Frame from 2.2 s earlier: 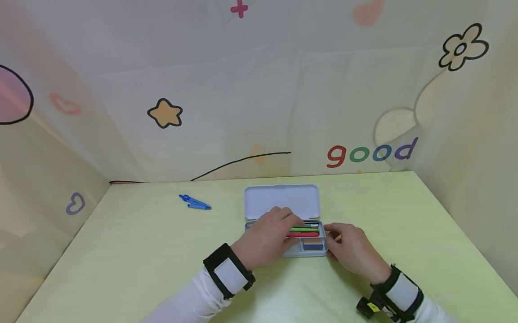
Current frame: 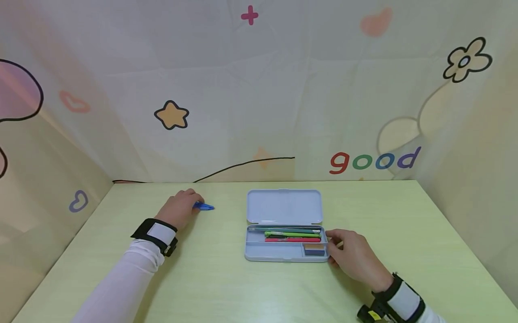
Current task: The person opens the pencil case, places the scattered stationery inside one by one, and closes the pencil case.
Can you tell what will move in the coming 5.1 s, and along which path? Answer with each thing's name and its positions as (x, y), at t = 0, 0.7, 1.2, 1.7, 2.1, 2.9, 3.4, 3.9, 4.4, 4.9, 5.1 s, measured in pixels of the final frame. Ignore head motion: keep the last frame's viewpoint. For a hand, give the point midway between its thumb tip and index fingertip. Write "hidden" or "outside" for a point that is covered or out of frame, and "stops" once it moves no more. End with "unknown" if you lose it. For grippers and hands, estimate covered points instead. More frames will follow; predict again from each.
blue drawing compass: (200, 205) (201, 206) (203, 206) (205, 209) (213, 212) (235, 219) (247, 224) (260, 231) (274, 236) (279, 240) (279, 241)
left hand: (209, 204) (208, 205) (210, 206) (212, 208) (220, 212) (239, 220) (251, 223) (264, 229) (274, 234) (279, 238) (280, 239)

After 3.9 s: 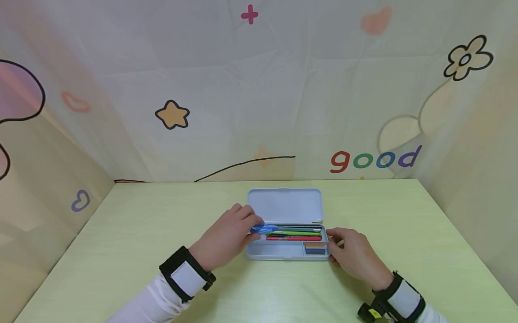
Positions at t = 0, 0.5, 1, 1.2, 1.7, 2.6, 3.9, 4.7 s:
blue drawing compass: (261, 230) (274, 235) (279, 239) (280, 240) (281, 242) (283, 246) (287, 250) (287, 252)
left hand: (265, 228) (275, 233) (280, 236) (281, 237) (282, 240) (284, 242) (287, 247) (287, 250)

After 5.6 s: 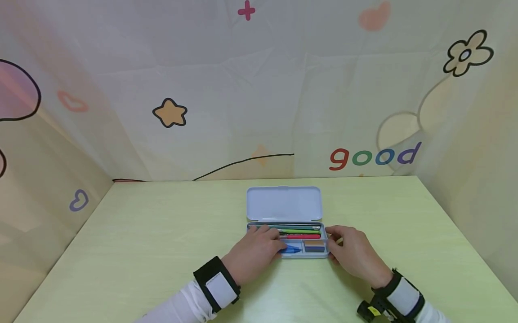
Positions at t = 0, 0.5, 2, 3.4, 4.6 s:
blue drawing compass: (287, 249) (274, 246) stops
left hand: (285, 246) (285, 241) (243, 193) (251, 199) (250, 198)
right hand: (325, 232) (324, 232) (325, 196) stops

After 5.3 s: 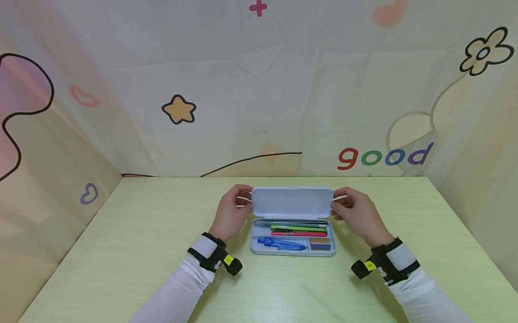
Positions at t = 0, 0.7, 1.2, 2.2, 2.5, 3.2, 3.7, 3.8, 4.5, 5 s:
pale blue pencil case: (293, 222) (293, 224) (294, 229) (294, 236) stops
left hand: (257, 195) (259, 194) (260, 197) (259, 217) (260, 223) (260, 232) (260, 235) (260, 235) stops
right hand: (330, 198) (328, 197) (330, 201) (331, 216) (330, 224) (329, 235) (329, 238) (329, 239) stops

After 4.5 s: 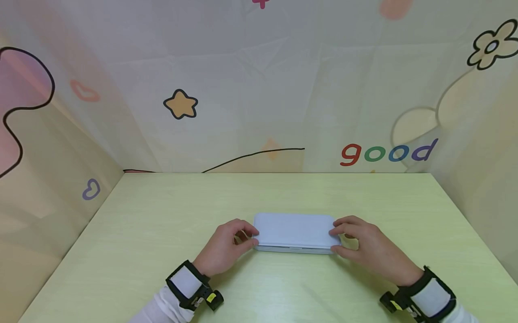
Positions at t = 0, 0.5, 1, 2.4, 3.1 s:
right hand: (330, 239) (330, 239) (329, 241) (328, 242) (327, 229)

